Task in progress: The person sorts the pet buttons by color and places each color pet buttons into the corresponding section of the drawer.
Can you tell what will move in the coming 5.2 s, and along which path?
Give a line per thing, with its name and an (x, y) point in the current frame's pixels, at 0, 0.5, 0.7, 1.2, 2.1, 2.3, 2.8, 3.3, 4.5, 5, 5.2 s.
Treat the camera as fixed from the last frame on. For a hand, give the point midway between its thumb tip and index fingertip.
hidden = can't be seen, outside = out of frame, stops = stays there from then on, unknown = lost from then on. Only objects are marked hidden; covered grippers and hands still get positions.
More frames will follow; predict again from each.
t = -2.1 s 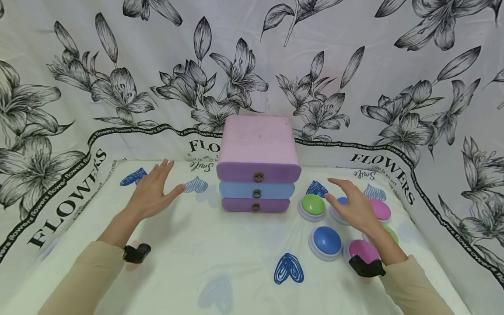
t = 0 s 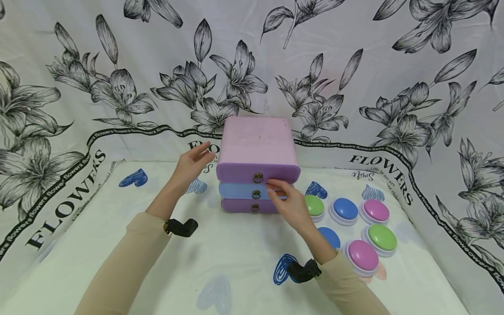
purple plastic drawer with brass pull: (258, 173) (258, 173) (258, 173) (258, 173) (258, 176) (258, 178) (258, 182) (258, 188) (258, 197) (258, 202) (258, 203)
left hand: (205, 147) (214, 145) (217, 146) stops
right hand: (261, 187) (254, 187) (253, 188) (245, 185) (246, 189) (246, 193) (246, 202) (246, 214) (246, 237) (246, 248) (246, 250)

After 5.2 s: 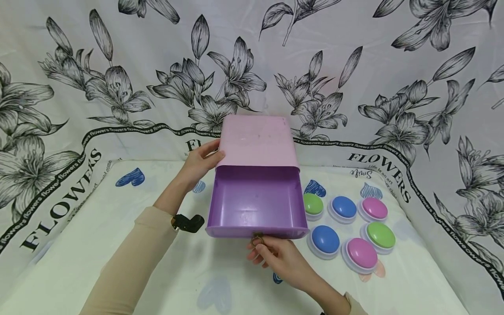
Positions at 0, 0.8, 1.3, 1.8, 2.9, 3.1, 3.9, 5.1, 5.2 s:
blue pet button: (324, 241) (324, 241) (324, 241) (324, 241) (324, 241) (324, 240) (323, 240) (331, 213) (332, 211)
right hand: (246, 250) (248, 256) (246, 258) (261, 261) (318, 233) (321, 235) (323, 237) (330, 211) (331, 209)

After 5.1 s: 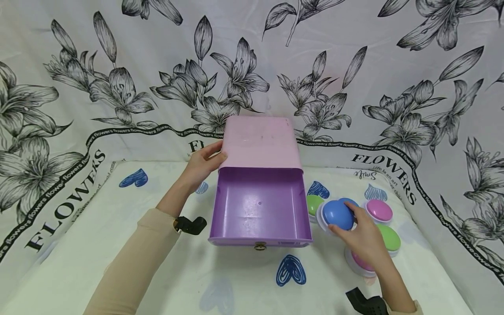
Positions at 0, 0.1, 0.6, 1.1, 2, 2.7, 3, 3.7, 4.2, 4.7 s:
blue pet button: (335, 215) (336, 214) (335, 199) (317, 186) (267, 193) (246, 199) (240, 201) stops
right hand: (333, 213) (335, 211) (333, 196) (315, 185) (261, 190) (240, 197) (232, 198) (230, 199) (231, 199) (228, 196)

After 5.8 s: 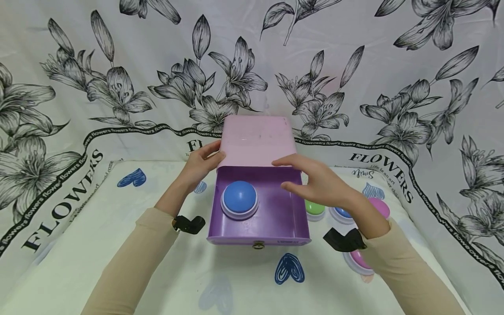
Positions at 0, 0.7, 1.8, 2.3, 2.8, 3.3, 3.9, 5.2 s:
blue pet button: (343, 211) (343, 211) (343, 211) (341, 207) (342, 208) (344, 205) (347, 199) (331, 176)
right hand: (273, 177) (315, 174) (339, 198) (341, 206) (341, 207) (343, 204) (346, 197) (329, 177)

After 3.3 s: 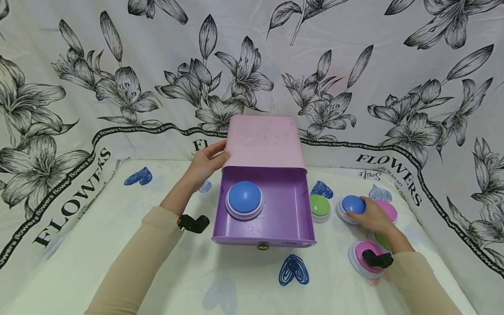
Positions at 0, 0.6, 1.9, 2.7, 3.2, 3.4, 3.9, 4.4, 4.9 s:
blue pet button: (351, 207) (354, 202) (339, 179) (311, 183) (292, 199) (288, 204) (285, 210) stops
right hand: (350, 205) (352, 199) (336, 178) (308, 182) (287, 198) (282, 204) (279, 210) stops

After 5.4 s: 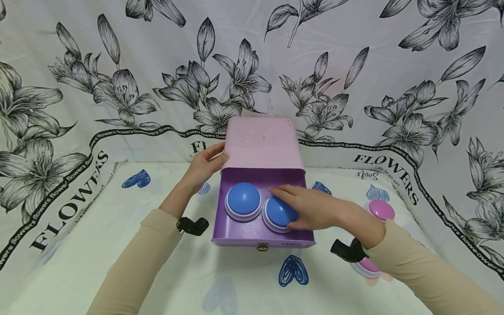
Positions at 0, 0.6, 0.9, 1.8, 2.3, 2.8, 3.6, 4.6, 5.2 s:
right hand: (273, 210) (271, 204) (270, 209) (265, 264) (261, 276) (257, 266) (252, 262) (253, 255) (254, 251)

